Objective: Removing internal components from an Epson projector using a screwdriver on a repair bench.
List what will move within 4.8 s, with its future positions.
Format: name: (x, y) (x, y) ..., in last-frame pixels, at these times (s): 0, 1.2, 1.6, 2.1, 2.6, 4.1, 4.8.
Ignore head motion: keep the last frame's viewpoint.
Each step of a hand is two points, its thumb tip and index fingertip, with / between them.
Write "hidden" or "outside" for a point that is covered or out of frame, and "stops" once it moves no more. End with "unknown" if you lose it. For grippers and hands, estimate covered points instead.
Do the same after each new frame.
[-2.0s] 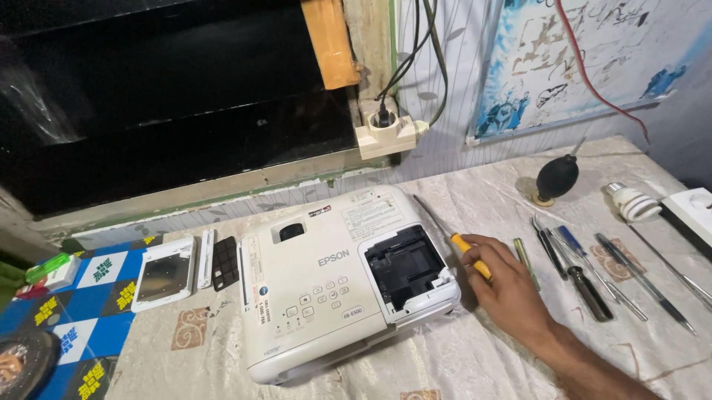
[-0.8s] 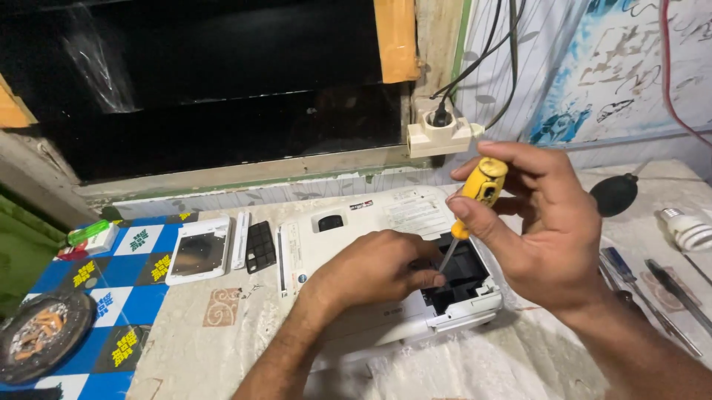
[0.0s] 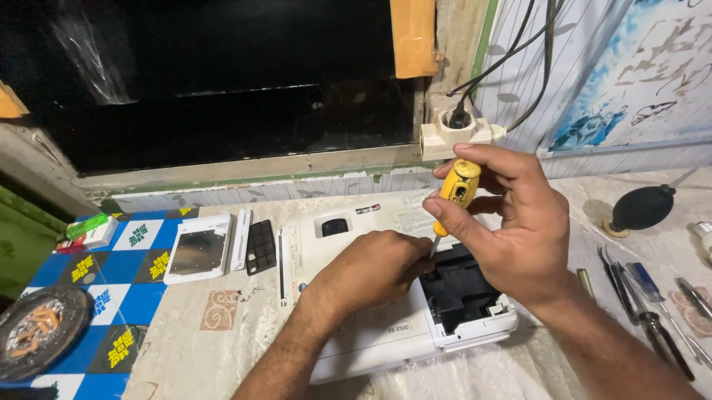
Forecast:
left hand: (427, 266)/(411, 271) (417, 268)/(407, 275) (426, 270)/(410, 272) (443, 256)/(432, 257) (438, 248)/(419, 248) (427, 257)/(430, 256) (409, 269)/(411, 285)
right hand: (432, 206)/(466, 152) (421, 215)/(452, 164) (446, 218)/(449, 169) (457, 208)/(448, 182) (422, 202)/(424, 159) (434, 240)/(420, 217) (615, 281)/(605, 322)

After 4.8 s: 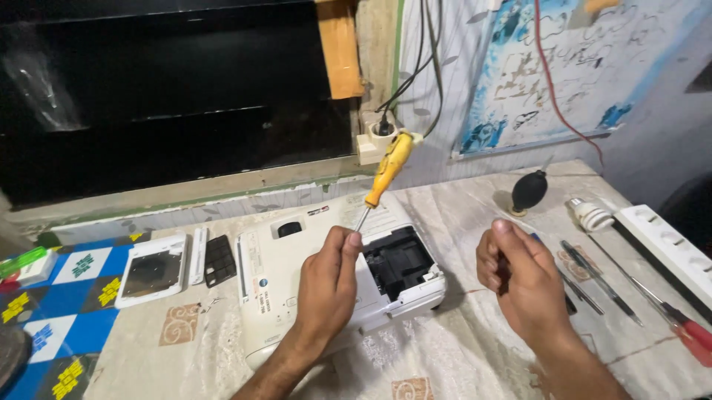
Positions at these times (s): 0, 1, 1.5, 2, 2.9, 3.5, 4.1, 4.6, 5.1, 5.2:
yellow-handled screwdriver: (374, 197) (456, 307) (440, 319) (437, 325) stops
red-handled screwdriver: (663, 309) hidden hidden (484, 252) (306, 198) (287, 184) (325, 203) hidden hidden hidden
left hand: (355, 240)/(358, 257) (425, 365)/(415, 342) (418, 359)/(406, 351) (417, 357)/(414, 348) (406, 337)/(404, 352) (410, 337)/(407, 350) (408, 336)/(407, 347) (405, 340)/(405, 350) (406, 314)/(393, 330) (378, 301)/(365, 316)

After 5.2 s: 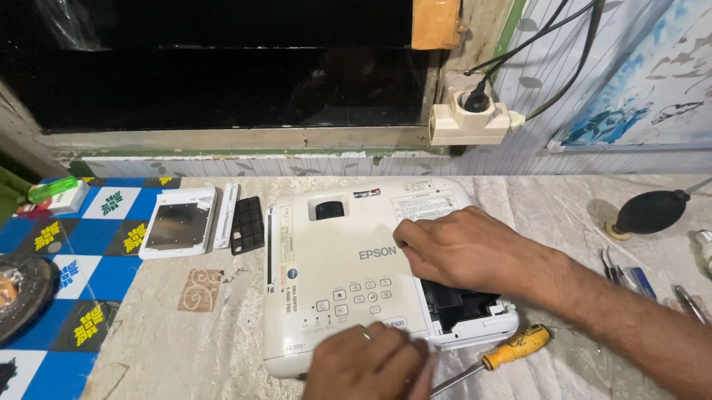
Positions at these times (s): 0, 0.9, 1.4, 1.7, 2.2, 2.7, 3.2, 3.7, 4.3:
left hand: (433, 346)/(413, 361) (403, 276)/(408, 254) (428, 274)/(427, 259) (429, 272)/(424, 260) (431, 267)/(422, 265) (430, 270)/(421, 258) (432, 282)/(419, 238) (397, 257)/(423, 208) (412, 270)/(415, 248)
right hand: (407, 259)/(415, 248) (411, 247)/(409, 237) (407, 256)/(431, 245) (409, 237)/(446, 250) (411, 246)/(436, 245) (428, 251)/(432, 241) (419, 259)/(403, 232) (422, 255)/(406, 240) (428, 251)/(410, 234)

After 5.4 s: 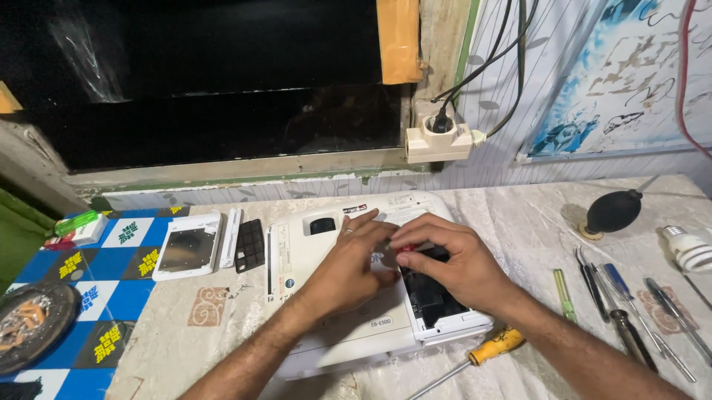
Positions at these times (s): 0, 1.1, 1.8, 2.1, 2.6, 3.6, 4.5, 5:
red-handled screwdriver: (406, 252) (405, 249) (417, 243) (417, 268) (419, 283) (418, 294) (415, 295) (418, 307)
left hand: (395, 277)/(397, 245) (374, 275)/(391, 257) (382, 272)/(399, 249) (398, 288)/(407, 285) (405, 308)/(415, 293) (408, 308)/(418, 294) (404, 310)/(412, 296) (398, 300)/(403, 295)
right hand: (399, 259)/(389, 241) (403, 258)/(384, 243) (418, 245)/(402, 229) (411, 287)/(405, 260) (415, 295)/(409, 272) (412, 305)/(415, 285) (407, 308)/(411, 286) (410, 313)/(407, 296)

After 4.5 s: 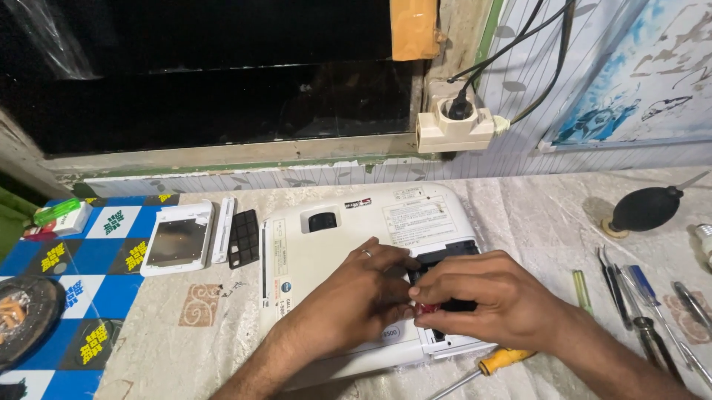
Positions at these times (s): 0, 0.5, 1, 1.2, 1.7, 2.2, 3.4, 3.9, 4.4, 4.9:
red-handled screwdriver: (425, 308) (428, 321) (422, 310) (423, 303) (425, 303) (427, 303) (433, 311) (447, 294) (454, 284) (437, 296)
left hand: (411, 320)/(420, 304) (405, 309)/(410, 304) (406, 312)/(414, 298) (400, 307)/(412, 291) (435, 321)/(455, 258) (460, 341)/(467, 277) (461, 342)/(467, 284) (420, 268)/(447, 268) (383, 234)/(416, 246) (386, 236)/(418, 258)
right hand: (417, 326)/(422, 302) (420, 332)/(417, 314) (413, 327)/(423, 305) (412, 311)/(432, 304) (421, 318)/(438, 309) (423, 317)/(441, 314) (429, 320)/(445, 305) (429, 300)/(445, 280) (434, 295)/(446, 288) (422, 305)/(433, 299)

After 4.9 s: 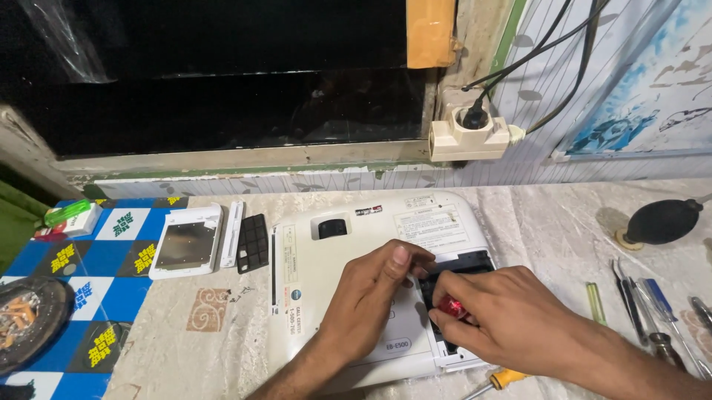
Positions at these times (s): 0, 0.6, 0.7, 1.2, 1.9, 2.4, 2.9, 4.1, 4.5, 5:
red-handled screwdriver: (451, 308) (438, 319) hidden hidden hidden (450, 321) hidden (451, 318) (445, 318) (438, 318)
left hand: (403, 248)/(433, 270) (413, 259)/(436, 280) (419, 265)/(437, 287) (450, 304)/(459, 282) (446, 312)/(438, 329) (445, 310)/(430, 333) (453, 325)/(436, 331) (405, 289)/(426, 286) (396, 280)/(412, 271) (404, 281)/(413, 274)
right hand: (435, 316)/(447, 310) (421, 333)/(455, 325) (424, 318)/(456, 316) (438, 314)/(448, 291) (425, 313)/(460, 296) (430, 313)/(462, 305) (447, 329)/(463, 305) (435, 326)/(445, 310) (433, 318)/(437, 302) (421, 341)/(427, 306)

